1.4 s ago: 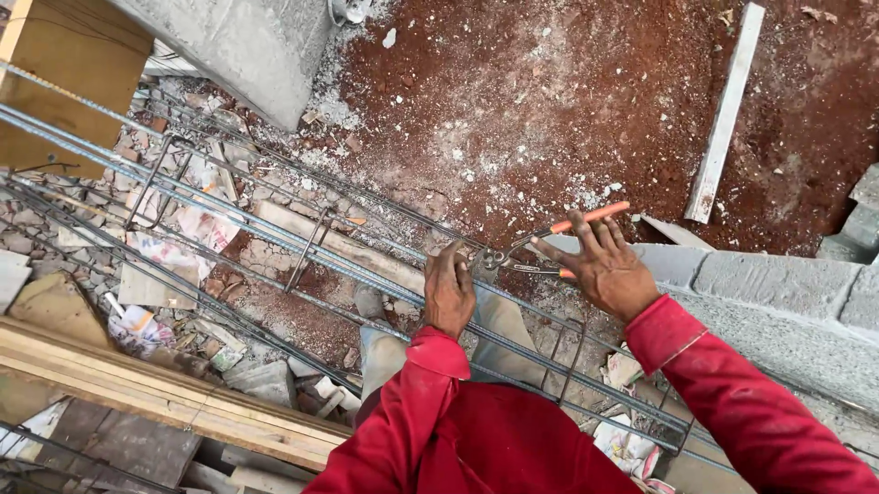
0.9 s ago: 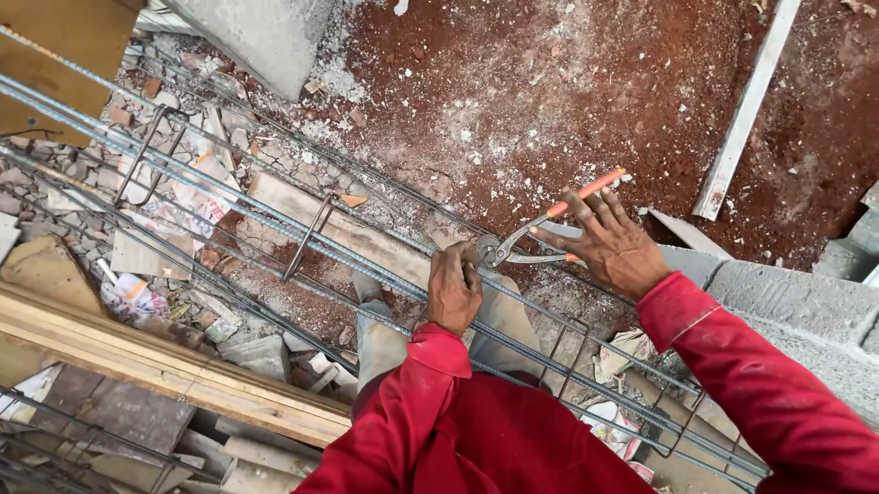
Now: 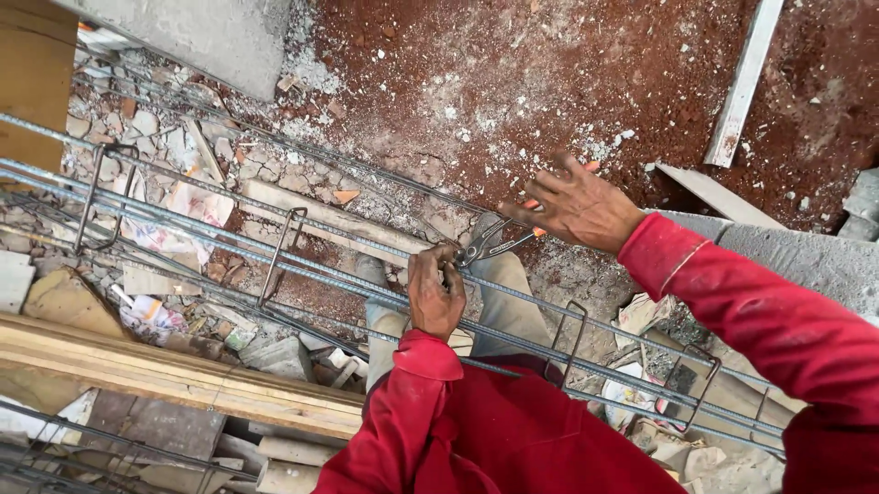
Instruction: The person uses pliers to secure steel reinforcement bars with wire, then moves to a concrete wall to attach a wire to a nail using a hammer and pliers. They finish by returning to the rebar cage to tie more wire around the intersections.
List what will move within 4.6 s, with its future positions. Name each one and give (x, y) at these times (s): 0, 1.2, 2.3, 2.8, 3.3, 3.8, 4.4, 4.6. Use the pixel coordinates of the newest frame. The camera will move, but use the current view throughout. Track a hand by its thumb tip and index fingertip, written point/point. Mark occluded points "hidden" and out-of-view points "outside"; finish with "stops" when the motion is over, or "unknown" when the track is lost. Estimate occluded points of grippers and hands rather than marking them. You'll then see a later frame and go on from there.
orange-handled pliers: (515, 228) (497, 173) (494, 171) (483, 199) (489, 201) (458, 203) outside (357, 484)
left hand: (444, 268)/(447, 249) (507, 228)/(502, 228) (510, 193)/(500, 159) (505, 219)/(506, 205) (512, 211)/(515, 196) (467, 205)/(488, 185) outside/(379, 453) (324, 466)/(349, 443)
right hand: (540, 210)/(494, 205) (540, 179)/(494, 148) (504, 77)/(492, 82) (496, 110)/(490, 112) (505, 98)/(492, 95) (486, 261)/(536, 183) outside (374, 458)/(364, 433)

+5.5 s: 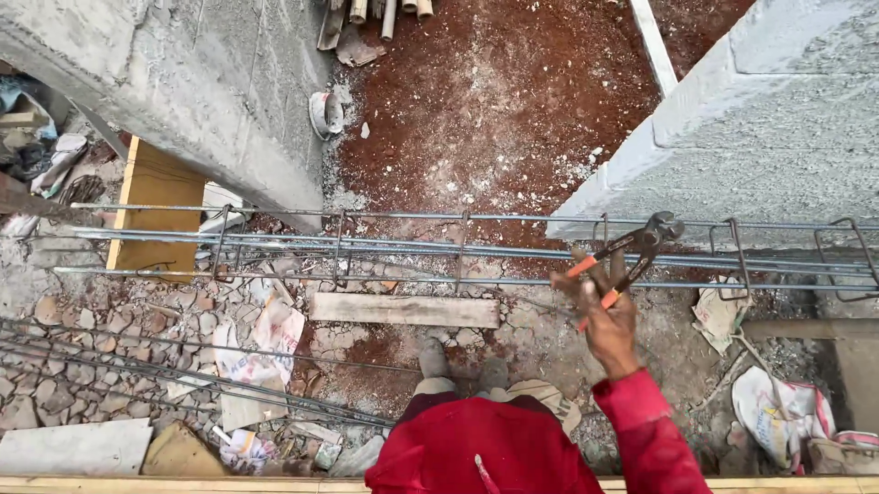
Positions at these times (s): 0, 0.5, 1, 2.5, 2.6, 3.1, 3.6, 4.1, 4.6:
orange-handled pliers: (618, 266) (564, 312) (544, 273) stops
thin tie wire: hidden (600, 356) (580, 322) (572, 301) (573, 307) (560, 296) (579, 308) (580, 306) (599, 311)
right hand: (586, 287)/(612, 247) (547, 320)/(568, 303) (451, 278)/(457, 269) (451, 266)/(453, 234) (452, 263)/(450, 235) (461, 254)/(464, 250) (466, 258)/(469, 261) (466, 277)/(467, 280) (473, 267)/(468, 265)

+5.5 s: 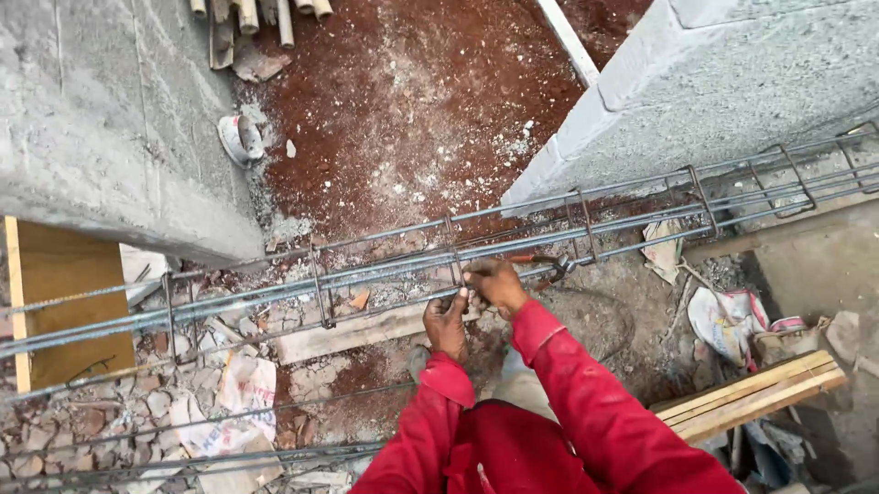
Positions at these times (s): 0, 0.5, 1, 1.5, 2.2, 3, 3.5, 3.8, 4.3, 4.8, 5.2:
orange-handled pliers: (544, 268) (544, 268) (544, 268) (544, 268) (544, 268) (625, 254) (547, 306) (497, 325) (511, 337) (510, 361) (510, 341)
thin tie wire: (615, 310) (616, 304) (640, 328) (628, 324) (578, 307) (591, 297) (599, 290) (581, 299) (559, 298) (605, 300) (605, 300)
left hand: (462, 294)/(459, 294) (474, 312)/(474, 302) (503, 248)/(493, 248) (507, 287)/(501, 276) (440, 242)/(460, 212) (470, 290)/(464, 279) (462, 269)/(458, 270) (460, 266)/(455, 270) (449, 275)/(453, 261) (502, 316)/(537, 305) (509, 345)/(533, 334)
right hand: (470, 279)/(465, 275) (480, 281)/(474, 272) (489, 296)/(481, 287) (479, 283)/(483, 267) (554, 349)/(543, 343) (622, 279)/(617, 274) (544, 331)/(551, 308) (497, 342)/(499, 306) (494, 326)/(511, 310) (505, 344)/(511, 347) (503, 369)/(504, 374)

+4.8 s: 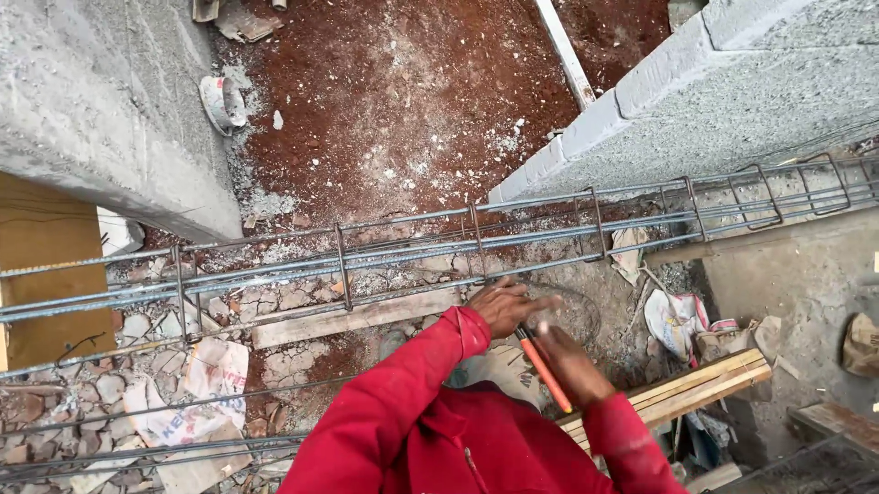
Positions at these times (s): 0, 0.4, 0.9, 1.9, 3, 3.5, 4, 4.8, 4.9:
orange-handled pliers: (533, 354) (533, 334) (533, 315) (522, 332) (562, 307) (675, 295) (687, 228) (627, 210) (627, 210)
left hand: (524, 311)/(560, 300) (532, 339)/(558, 328) (542, 313)/(550, 303) (530, 349)/(540, 340) (547, 285)/(553, 272) (563, 273)/(561, 274) (535, 314)/(533, 299) (578, 234)/(568, 232) (585, 234)/(572, 234)
right hand: (532, 337)/(533, 340) (530, 361)/(528, 366) (553, 332)/(562, 304) (525, 376)/(530, 359) (550, 331)/(535, 343) (684, 313)/(658, 304) (670, 236)/(654, 220) (576, 193)/(565, 178) (574, 192)/(561, 183)

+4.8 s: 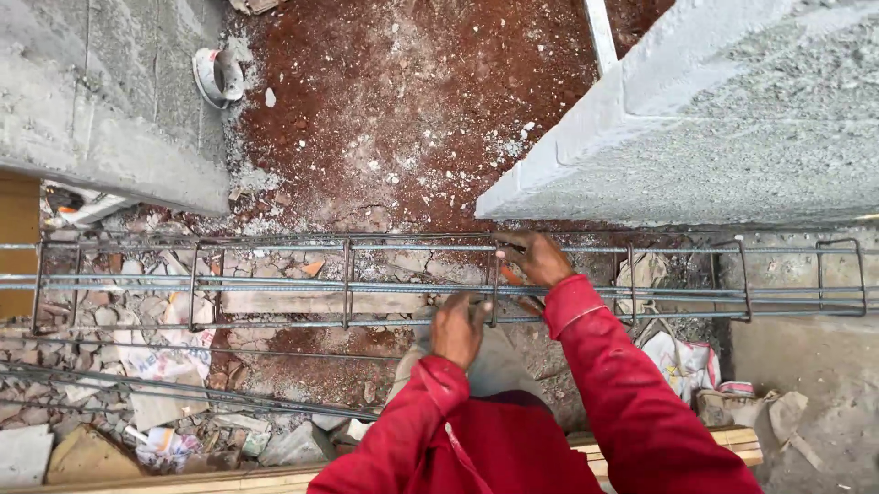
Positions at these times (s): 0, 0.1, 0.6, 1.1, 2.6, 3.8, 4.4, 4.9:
left hand: (480, 305)/(473, 298) (496, 304)/(485, 299) (497, 291)/(491, 287) (467, 292)/(462, 287) (490, 259)/(482, 252) (488, 263)/(485, 260) (493, 270)/(489, 258) (493, 258)/(492, 247)
right hand: (499, 254)/(495, 233) (498, 252)/(491, 237) (500, 245)/(493, 235) (503, 250)/(489, 228) (486, 230)/(483, 226) (486, 233)/(488, 227) (510, 251)/(502, 245) (516, 256)/(513, 251)

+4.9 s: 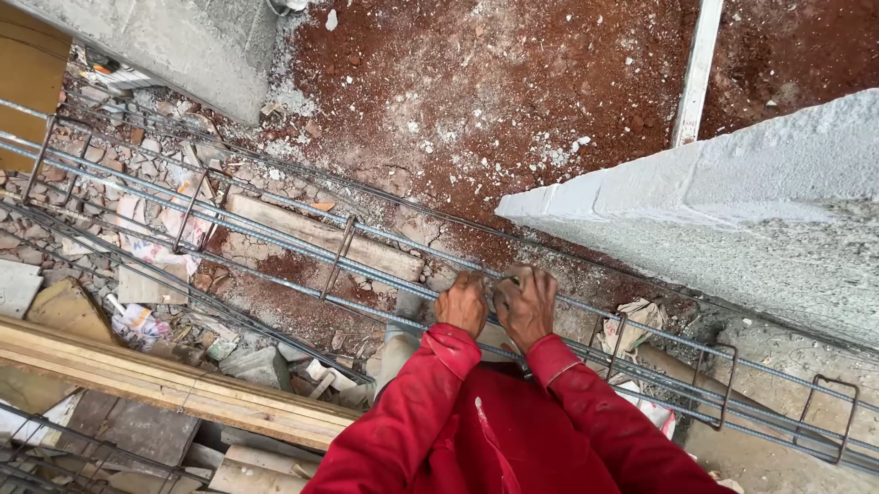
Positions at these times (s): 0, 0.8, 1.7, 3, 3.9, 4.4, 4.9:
orange-handled pliers: (509, 344) (509, 344) (509, 344) (509, 344) (560, 394) (540, 280) (530, 224)
left hand: (477, 288)/(481, 275) (477, 281)/(479, 275) (484, 253)/(480, 245) (465, 263)/(459, 242) (438, 285)/(443, 253) (451, 260)/(445, 228) (461, 237)/(462, 233)
right hand: (502, 294)/(501, 288) (492, 273)/(486, 274) (482, 269)/(482, 262) (504, 328)/(519, 319) (569, 428)/(572, 377) (536, 317)/(529, 281) (519, 250)/(480, 224)

